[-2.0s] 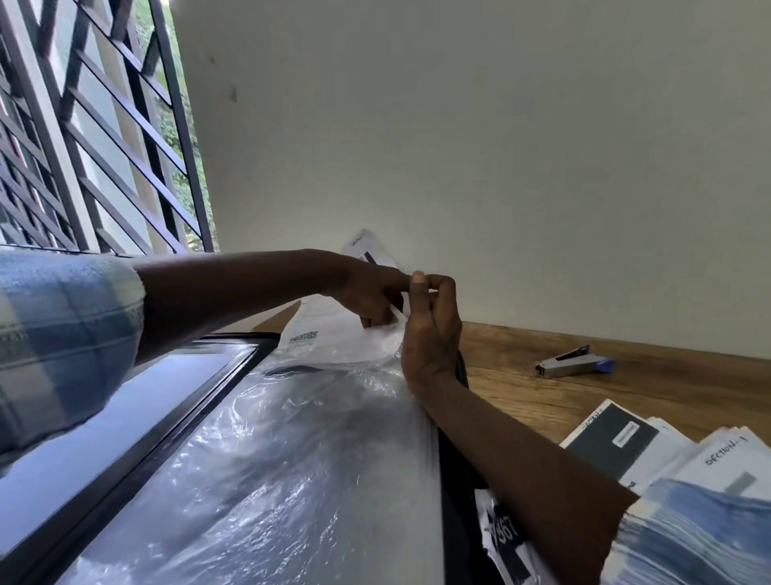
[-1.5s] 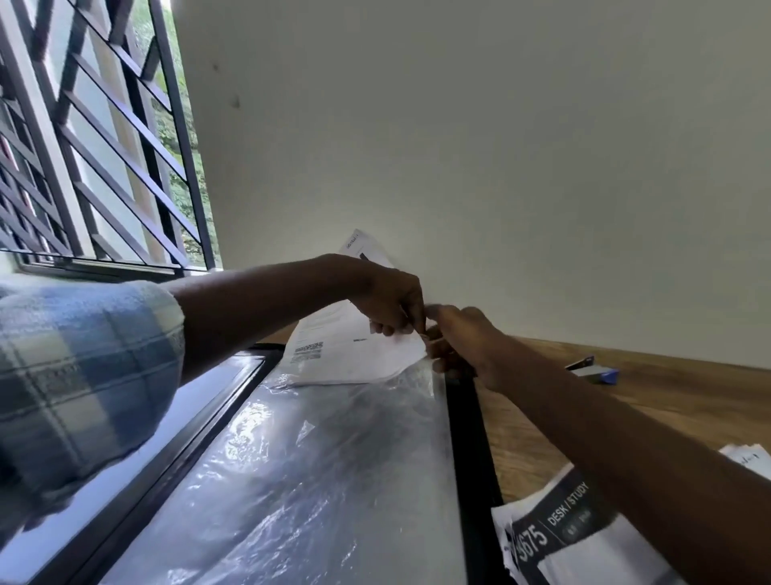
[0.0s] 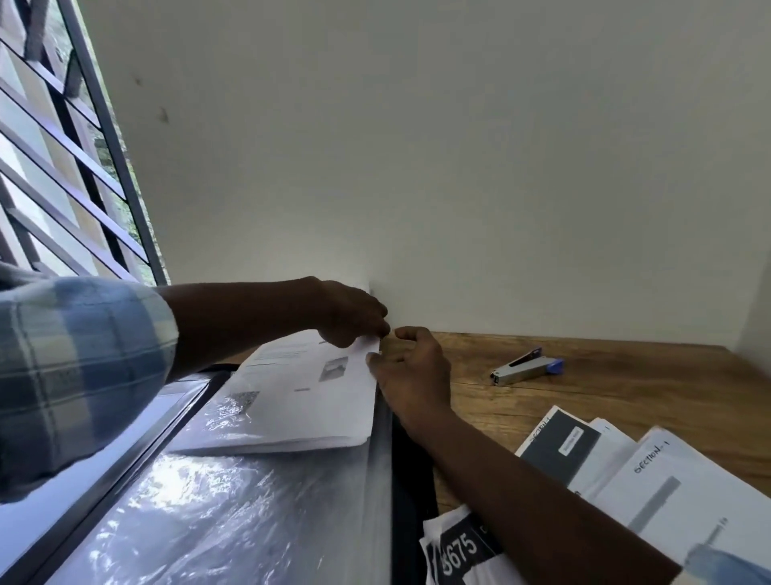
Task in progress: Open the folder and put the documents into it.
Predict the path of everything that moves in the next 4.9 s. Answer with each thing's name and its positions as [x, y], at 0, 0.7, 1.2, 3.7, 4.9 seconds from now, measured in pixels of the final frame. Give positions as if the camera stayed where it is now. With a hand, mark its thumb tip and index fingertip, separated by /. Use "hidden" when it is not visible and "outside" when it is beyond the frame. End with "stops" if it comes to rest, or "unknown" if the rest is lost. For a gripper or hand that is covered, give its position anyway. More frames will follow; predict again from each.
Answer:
black folder with clear sleeves: [205, 507] [238, 522] [216, 518] outside [223, 570]
document with photos and QR code: [295, 386] [290, 405] [258, 480] hidden hidden
white text document with grey stripe: [687, 507] [687, 507] [687, 507] hidden outside
left hand: [346, 323]/[369, 333] [346, 318]/[351, 330] [344, 333]/[331, 355] [236, 441]/[240, 405] outside/[520, 544]
right hand: [370, 351]/[391, 333] [374, 347]/[403, 322] [376, 343]/[399, 323] [298, 355]/[299, 347] [603, 445]/[632, 464]

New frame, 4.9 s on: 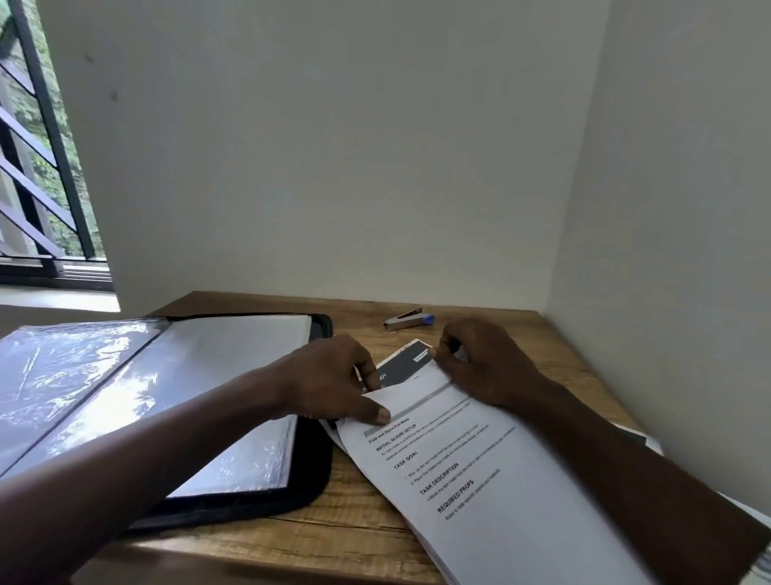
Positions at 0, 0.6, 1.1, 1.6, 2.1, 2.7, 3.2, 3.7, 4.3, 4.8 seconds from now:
black folder with clear sleeves: [151, 404] [151, 404] [151, 404] [151, 404] [151, 404] [151, 404] [151, 404] [89, 358] [61, 351] [58, 342]
white text document with grey stripe: [494, 489] [502, 450] [503, 449] [506, 435] [503, 399] [342, 203] [245, 199] [170, 220] [139, 228] [153, 227]
left hand: [392, 417]/[375, 391] [380, 337]/[388, 336] [405, 336]/[390, 351] [416, 337]/[400, 306] [405, 310]/[417, 308] [259, 192]/[260, 177] [168, 248]/[175, 231] [166, 279]/[154, 267] [145, 291]/[136, 284] [168, 289]/[163, 275]
right hand: [436, 350]/[450, 359] [444, 328]/[452, 324] [453, 316]/[460, 323] [477, 297]/[484, 305] [506, 250]/[531, 241] [397, 213]/[394, 219] [286, 220]/[292, 216] [228, 321]/[236, 331] [210, 310]/[235, 317] [213, 324]/[217, 315]

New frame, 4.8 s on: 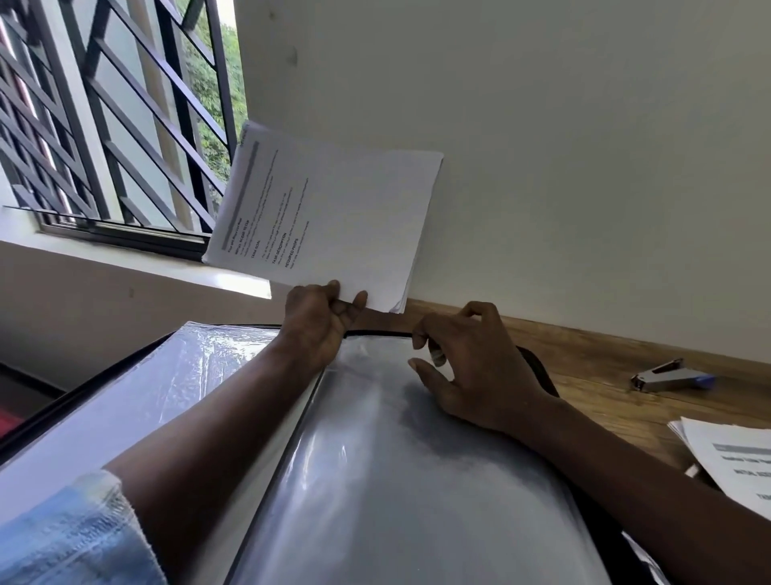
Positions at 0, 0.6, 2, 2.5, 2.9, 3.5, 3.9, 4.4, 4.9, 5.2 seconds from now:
black folder with clear sleeves: [313, 458] [319, 458] [372, 456] [402, 432] [404, 431] [363, 438] [375, 452] [389, 451] [407, 449] [390, 447]
white text document with grey stripe: [328, 217] [409, 226] [414, 309] [416, 312] [414, 317] [406, 321] [415, 323] [414, 322] [410, 320] [408, 318]
left hand: [343, 294]/[340, 278] [387, 316]/[380, 299] [468, 291]/[488, 299] [471, 302]/[471, 315] [474, 320]/[492, 317] [468, 315]/[487, 315] [490, 323]/[505, 317] [471, 314]/[502, 316] [456, 296]/[462, 309] [456, 292]/[465, 305]
right hand: [413, 358]/[419, 347] [443, 342]/[438, 335] [486, 291]/[490, 322] [533, 272]/[514, 300] [544, 272]/[515, 300] [523, 278]/[505, 307] [496, 342]/[496, 346] [487, 340]/[491, 349] [492, 348]/[496, 340] [490, 337]/[496, 329]

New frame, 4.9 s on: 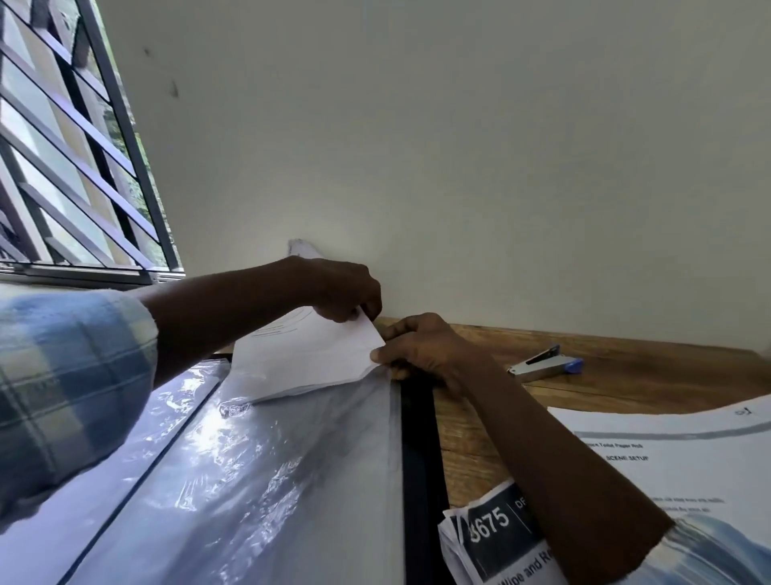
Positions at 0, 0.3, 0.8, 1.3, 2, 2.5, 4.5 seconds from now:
black folder with clear sleeves: [223, 476] [214, 475] [202, 483] [200, 495] [227, 481] [196, 493] outside
white text document with grey stripe: [301, 338] [301, 335] [307, 346] [296, 385] [288, 430] [262, 489] hidden
left hand: [352, 307]/[364, 319] [352, 303]/[367, 315] [347, 315]/[377, 322] [364, 328]/[384, 324] [351, 306]/[323, 322] [352, 345]/[343, 350] [197, 526]/[220, 451]
right hand: [374, 357]/[383, 348] [375, 345]/[387, 336] [365, 342]/[379, 316] [366, 337]/[391, 298] [373, 337]/[393, 300] [371, 340]/[387, 305] outside

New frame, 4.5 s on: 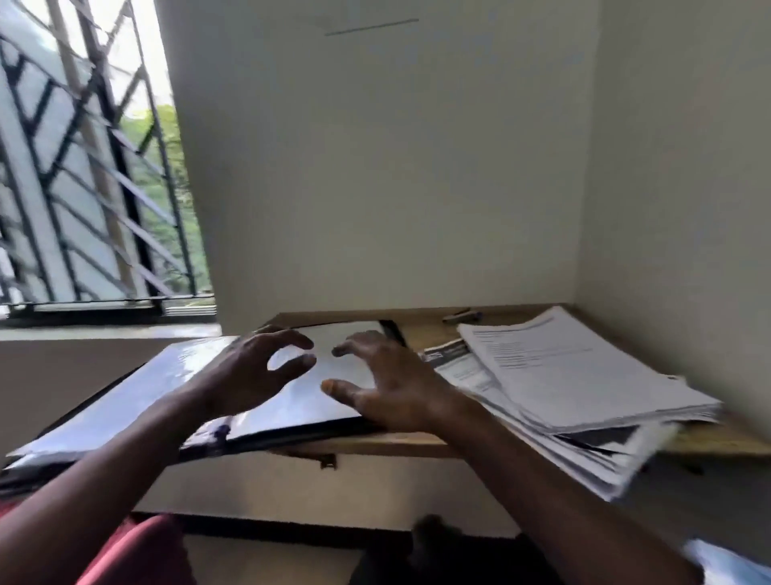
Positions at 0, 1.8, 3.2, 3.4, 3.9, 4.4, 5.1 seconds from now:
black folder with clear sleeves: [223, 392] [223, 392] [273, 332] [270, 334] [272, 320] [266, 307] [267, 330]
white text document with grey stripe: [578, 372] [417, 271] [313, 249] [317, 250] [328, 259] [321, 288] [327, 321]
left hand: [311, 355]/[307, 339] [370, 301]/[373, 298] [294, 293]/[295, 283] [294, 292]/[296, 281] [300, 308]/[306, 296] [284, 323]/[293, 316] [276, 293]/[271, 261]
right hand: [324, 385]/[333, 352] [460, 295]/[468, 298] [330, 333]/[322, 320] [326, 331]/[327, 324] [339, 315]/[337, 313] [343, 299]/[348, 290] [356, 301]/[362, 312]

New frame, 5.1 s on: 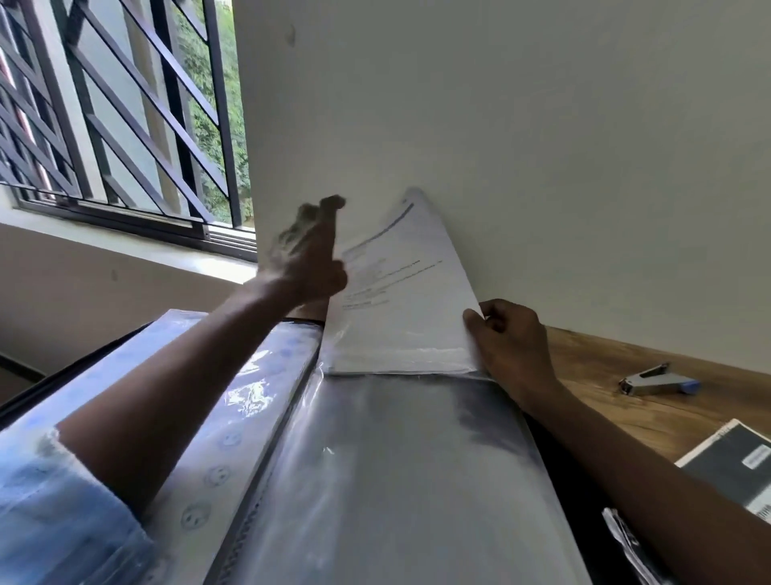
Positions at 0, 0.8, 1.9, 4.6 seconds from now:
black folder with clear sleeves: [301, 458] [338, 436] [356, 458] [302, 492]
white text document with grey stripe: [398, 296] [407, 320] [396, 364] hidden
left hand: [339, 266]/[340, 209] [457, 317]/[473, 324] [450, 298]/[457, 292] [132, 395]/[110, 364]
right hand: [467, 310]/[473, 330] [508, 275]/[496, 294] [480, 333]/[498, 316] outside/[181, 460]

